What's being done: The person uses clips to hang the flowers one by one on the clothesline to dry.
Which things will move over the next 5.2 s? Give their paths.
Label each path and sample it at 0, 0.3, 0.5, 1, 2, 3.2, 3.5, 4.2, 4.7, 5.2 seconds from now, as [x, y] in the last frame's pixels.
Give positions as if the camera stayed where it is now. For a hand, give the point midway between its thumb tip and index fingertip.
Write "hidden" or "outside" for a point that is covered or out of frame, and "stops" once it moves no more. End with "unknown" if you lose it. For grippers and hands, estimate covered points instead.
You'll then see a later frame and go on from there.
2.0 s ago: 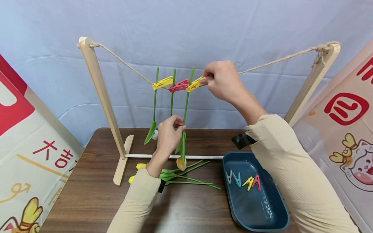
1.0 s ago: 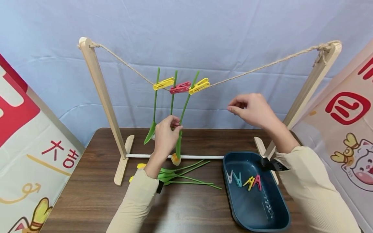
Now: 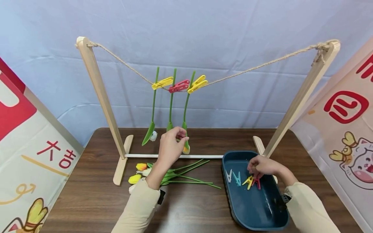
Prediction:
yellow clothespin: [248, 182] [248, 182] [248, 182] [248, 184] [251, 170] [213, 157] [209, 154] [208, 150] [218, 153] [226, 154]
left hand: [192, 136] [194, 141] [194, 143] [194, 146] [194, 150] [212, 161] [207, 157] [206, 155] [190, 166] [175, 173]
right hand: [254, 170] [256, 173] [255, 174] [249, 179] [252, 168] [222, 154] [220, 152] [219, 150] [229, 150] [236, 151]

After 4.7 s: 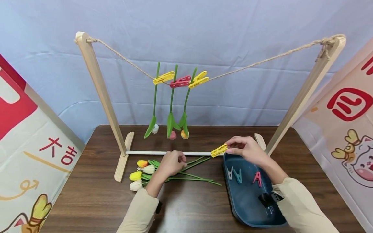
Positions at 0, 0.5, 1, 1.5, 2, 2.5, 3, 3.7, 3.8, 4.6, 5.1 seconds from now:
yellow clothespin: [219, 151] [227, 152] [232, 152] [237, 149] [238, 150] [239, 149] [241, 136] [228, 69] [226, 68] [216, 79] [215, 81]
cream white artificial tulip: [171, 175] [174, 172] [173, 172] [176, 166] [183, 153] [195, 127] [197, 120] [196, 119] [196, 119] [196, 120] [192, 118]
left hand: [191, 164] [175, 170] [176, 171] [177, 165] [189, 150] [200, 127] [200, 122] [199, 122] unknown
right hand: [230, 148] [237, 149] [242, 149] [247, 146] [248, 147] [250, 146] [251, 133] [241, 66] [238, 64] [226, 74] [231, 71]

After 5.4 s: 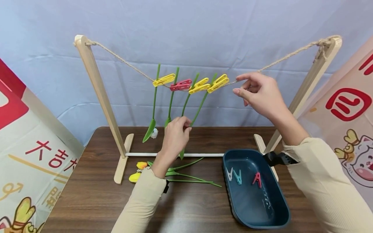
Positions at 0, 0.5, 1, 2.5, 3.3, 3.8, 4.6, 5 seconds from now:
cream white artificial tulip: [194, 120] [202, 111] stops
red clothespin: [257, 179] [257, 179] [257, 179] [256, 171] [241, 158] [215, 156] [208, 149] [214, 147]
left hand: [196, 127] [195, 130] [195, 132] [191, 141] [203, 153] [211, 156] [204, 152] [200, 156]
right hand: [238, 84] [246, 108] [249, 148] [256, 169] [250, 153] [226, 151] [220, 149] [224, 147]

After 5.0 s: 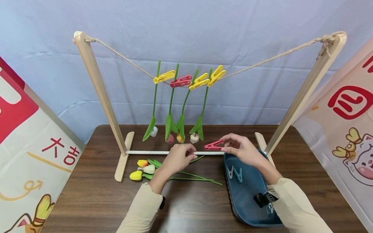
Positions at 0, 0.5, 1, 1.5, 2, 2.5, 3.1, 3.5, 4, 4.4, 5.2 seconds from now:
red clothespin: [214, 146] [230, 147] [235, 149] [239, 149] [241, 151] [241, 151] [242, 144] [239, 113] [241, 76] [238, 69] [229, 77]
yellow artificial tulip: [173, 178] [175, 179] [175, 180] [175, 176] [184, 156] [201, 126] [208, 112] [208, 112] stops
left hand: [201, 155] [181, 175] [177, 178] [177, 175] [186, 155] [206, 124] [213, 113] [213, 113] [212, 115] [212, 114] [213, 117]
right hand: [225, 145] [240, 146] [245, 149] [249, 149] [252, 149] [252, 149] [253, 142] [252, 110] [257, 73] [253, 64] [242, 69]

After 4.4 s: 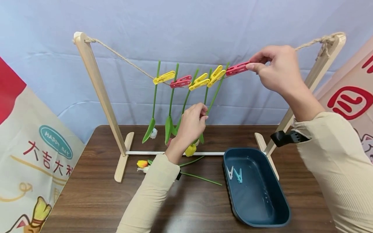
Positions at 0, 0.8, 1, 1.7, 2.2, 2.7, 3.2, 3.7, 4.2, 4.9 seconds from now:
red clothespin: [238, 69] [230, 77] [229, 78] [230, 77] stops
left hand: [212, 114] [213, 117] [213, 118] [212, 117] [212, 115] [211, 115] [210, 118] [204, 124] [198, 131] [195, 139]
right hand: [253, 64] [241, 69] [240, 70] [240, 71] [252, 68] [260, 86] [262, 102] [252, 149] [249, 168] [251, 171]

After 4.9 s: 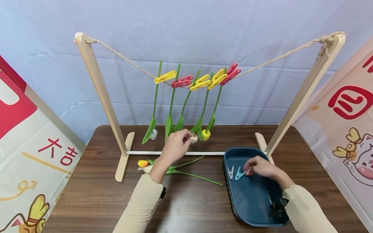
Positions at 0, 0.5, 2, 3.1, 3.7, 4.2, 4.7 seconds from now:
light blue clothespin: [240, 174] [233, 151] [211, 145] [239, 149] [242, 151] [244, 153] [244, 153]
white artificial tulip: [174, 167] [174, 167] [174, 167] [176, 166] [176, 166] [182, 158] [207, 132]
left hand: [196, 138] [204, 148] [210, 150] [180, 166] [178, 166] [184, 157] [210, 135]
right hand: [251, 170] [248, 149] [223, 143] [251, 146] [254, 149] stops

